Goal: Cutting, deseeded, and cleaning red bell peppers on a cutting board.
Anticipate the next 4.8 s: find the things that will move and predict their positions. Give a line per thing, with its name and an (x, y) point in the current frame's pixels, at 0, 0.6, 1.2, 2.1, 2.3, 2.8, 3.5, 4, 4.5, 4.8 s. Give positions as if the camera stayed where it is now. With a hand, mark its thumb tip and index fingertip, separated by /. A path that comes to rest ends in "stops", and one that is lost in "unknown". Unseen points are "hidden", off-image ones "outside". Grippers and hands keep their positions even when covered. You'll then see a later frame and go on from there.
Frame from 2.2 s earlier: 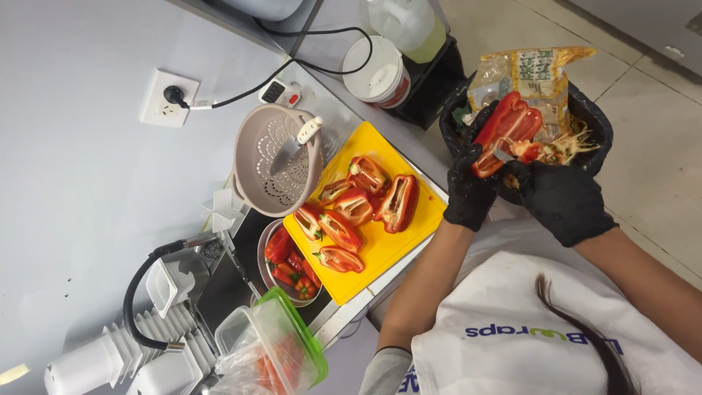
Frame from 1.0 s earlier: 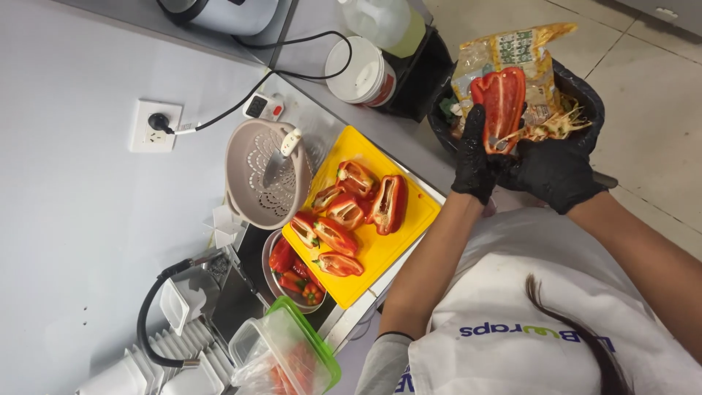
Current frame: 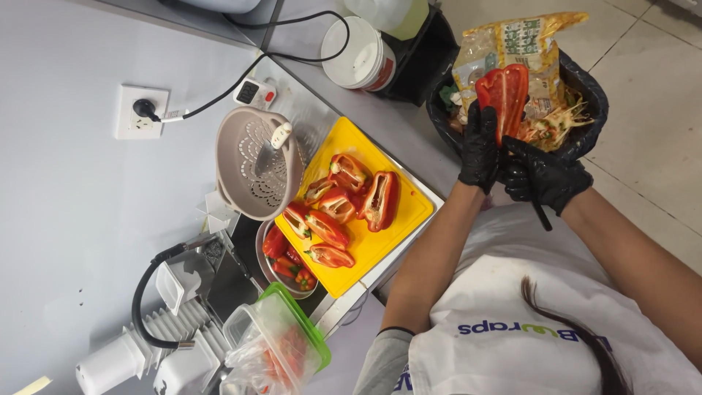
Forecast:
dark-handled knife: (534, 200) (531, 203) (575, 169) (551, 167) (552, 176) (538, 129) (566, 150) (574, 133) (495, 146) (414, 165)
long red bell pepper half: (503, 99) (490, 98) (489, 122) (496, 134) (494, 132) (493, 143) (520, 152) (523, 124) (450, 159) (285, 178)
left hand: (490, 110)/(491, 93) (479, 113)/(475, 99) (455, 115)/(462, 94) (481, 146)/(483, 122) (483, 142)/(484, 121) (460, 135)/(476, 125) (492, 130)/(491, 111) (469, 115)/(499, 107) (409, 204)/(396, 185) (308, 244)/(300, 239)
right hand: (506, 140)/(513, 157) (491, 165)/(487, 136) (512, 157)/(519, 154) (501, 157)/(520, 170) (504, 164)/(518, 167) (521, 129)/(519, 131) (540, 139)/(533, 130) (544, 123)/(545, 105) (470, 163)/(465, 148) (286, 208)/(267, 207)

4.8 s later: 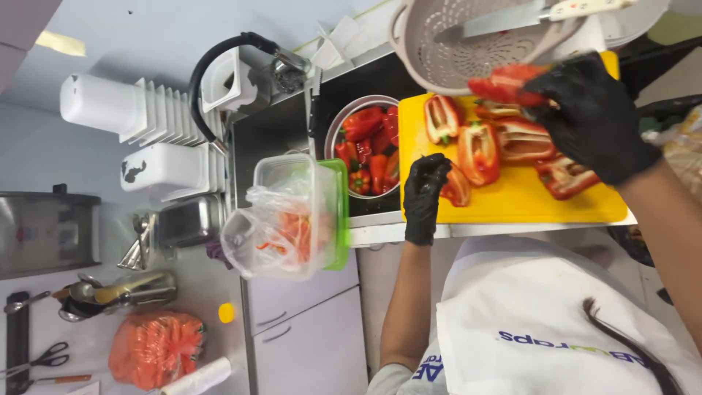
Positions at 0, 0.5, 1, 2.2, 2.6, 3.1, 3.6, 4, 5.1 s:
dark-handled knife: (670, 173) (522, 96) hidden outside outside outside outside outside hidden
long red bell pepper half: (510, 86) (487, 40) stops
orange-red bell pepper half: (454, 184) (458, 182) (498, 175) outside outside outside outside outside outside
left hand: (449, 169)/(444, 158) (444, 176)/(430, 166) (490, 158)/(487, 131) outside outside outside outside outside outside
right hand: (540, 111)/(534, 93) (492, 100)/(481, 82) (510, 167)/(514, 136) outside outside outside outside outside outside

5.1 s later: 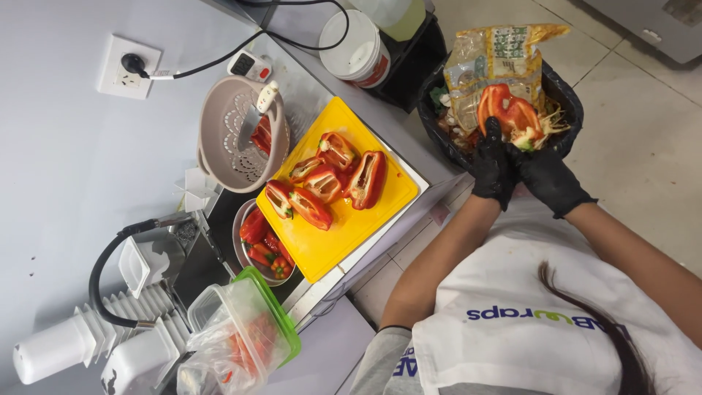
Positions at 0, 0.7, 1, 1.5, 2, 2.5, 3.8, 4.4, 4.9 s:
dark-handled knife: hidden (535, 136) (574, 147) (581, 152) hidden hidden (531, 124) stops
orange-red bell pepper half: (508, 114) (492, 136) (496, 135) (504, 133) (512, 128) (485, 141) (503, 148) (511, 156) (511, 132)
left hand: (491, 122)/(504, 129) (489, 133)/(491, 125) (483, 134)/(489, 127) (495, 130)/(496, 128) (497, 126)/(496, 122) (483, 129)/(483, 131) (492, 156)/(491, 135) (466, 135)/(494, 124) (507, 138)/(490, 118)
right hand: (515, 167)/(510, 164) (516, 141)/(525, 137) (511, 163)/(530, 166) (516, 168)/(529, 160) (510, 155)/(497, 151) (503, 144)/(516, 136) (522, 123)/(509, 129) (530, 152)/(524, 153) (524, 144)/(525, 136)

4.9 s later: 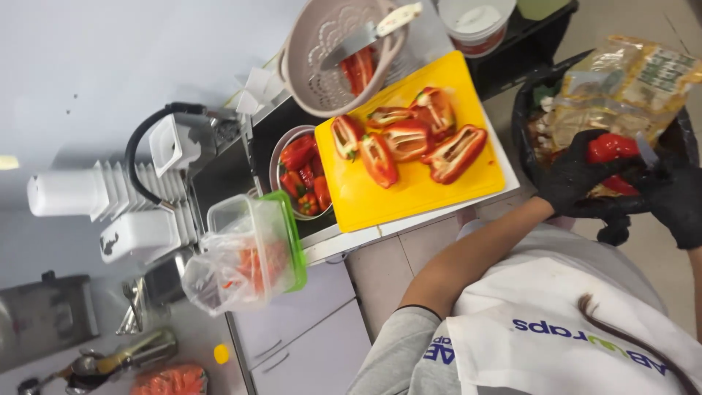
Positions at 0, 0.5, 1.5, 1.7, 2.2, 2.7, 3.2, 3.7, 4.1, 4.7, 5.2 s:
dark-handled knife: (649, 159) (579, 144) (416, 109) (455, 141) hidden hidden hidden (678, 171) (677, 200) (621, 190) (616, 206)
orange-red bell pepper half: (614, 159) (523, 128) (345, 68) stops
green-tinged red bell pepper half: (347, 136) (347, 136) (328, 134) (377, 159) (490, 180) (572, 165) (615, 135) (591, 136) (592, 122) (566, 115) (584, 125)
left hand: (623, 160)/(609, 134) (415, 137)/(415, 131) (315, 134)/(313, 128) (362, 150)/(363, 130) (488, 175)/(512, 147) (581, 166)/(604, 136) (612, 145)/(619, 107) (595, 139)/(583, 122) (595, 121)/(569, 87) (569, 103)/(546, 62) (577, 108)/(543, 66)

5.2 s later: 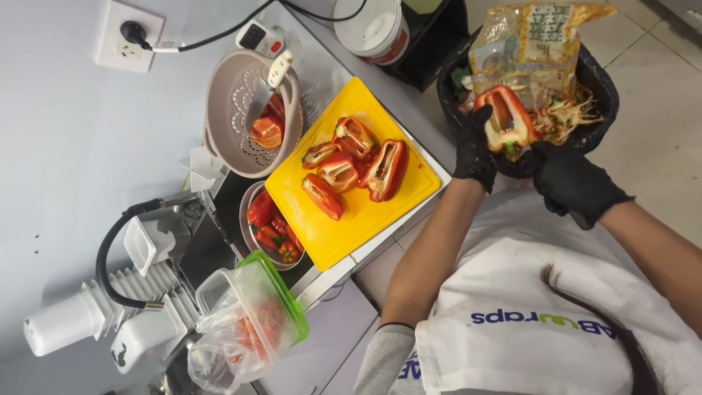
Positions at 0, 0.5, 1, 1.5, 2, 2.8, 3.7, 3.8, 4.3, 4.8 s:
dark-handled knife: (559, 192) (553, 192) (553, 194) (598, 157) (648, 115) (623, 148) (608, 155) (612, 163) (612, 142) (659, 92)
green-tinged red bell pepper half: (506, 118) (515, 115) (525, 110) (528, 119) (526, 153) (513, 132) (459, 104) (443, 106) (455, 109) (503, 134)
left hand: (491, 109)/(447, 77) (490, 106)/(492, 95) (499, 102)/(502, 86) (494, 128)/(503, 101) (498, 121)/(529, 123) (506, 124)/(516, 106) (464, 102)/(447, 87) (440, 104)/(431, 88) (429, 106)/(453, 88) (494, 117)/(489, 94)
right hand: (522, 181)/(528, 176) (531, 171)/(530, 177) (535, 156)/(526, 172) (528, 157)/(538, 135) (569, 164)/(579, 145) (528, 173)/(562, 162) (539, 150)/(575, 168) (544, 158)/(578, 177) (576, 153)/(584, 143) (576, 124)/(574, 105)

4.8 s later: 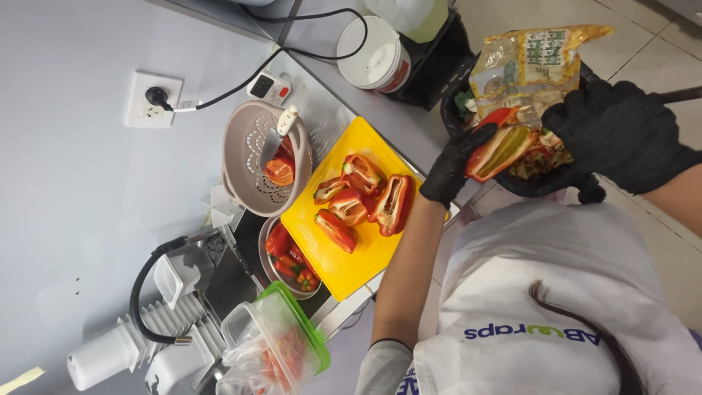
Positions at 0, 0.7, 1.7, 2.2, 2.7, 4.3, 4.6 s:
dark-handled knife: (647, 101) (610, 119) (573, 153) (530, 160) (556, 145) hidden hidden
green-tinged red bell pepper half: (499, 146) (505, 154) (498, 124) (489, 130) (479, 129) (234, 147) (234, 147)
narrow red bell pepper half: (336, 230) (336, 230) (336, 230) (336, 230) (336, 230) (310, 214) (321, 214)
left hand: (488, 131)/(483, 108) (495, 142)/(507, 135) (480, 123)/(456, 88) (476, 134)/(462, 113) (464, 129)/(451, 97) (341, 208)/(290, 204) (348, 224)/(305, 214)
right hand: (568, 134)/(565, 116) (543, 164)/(556, 134) (512, 171)/(516, 147) (499, 158)/(514, 165) (539, 128)/(545, 162) unknown

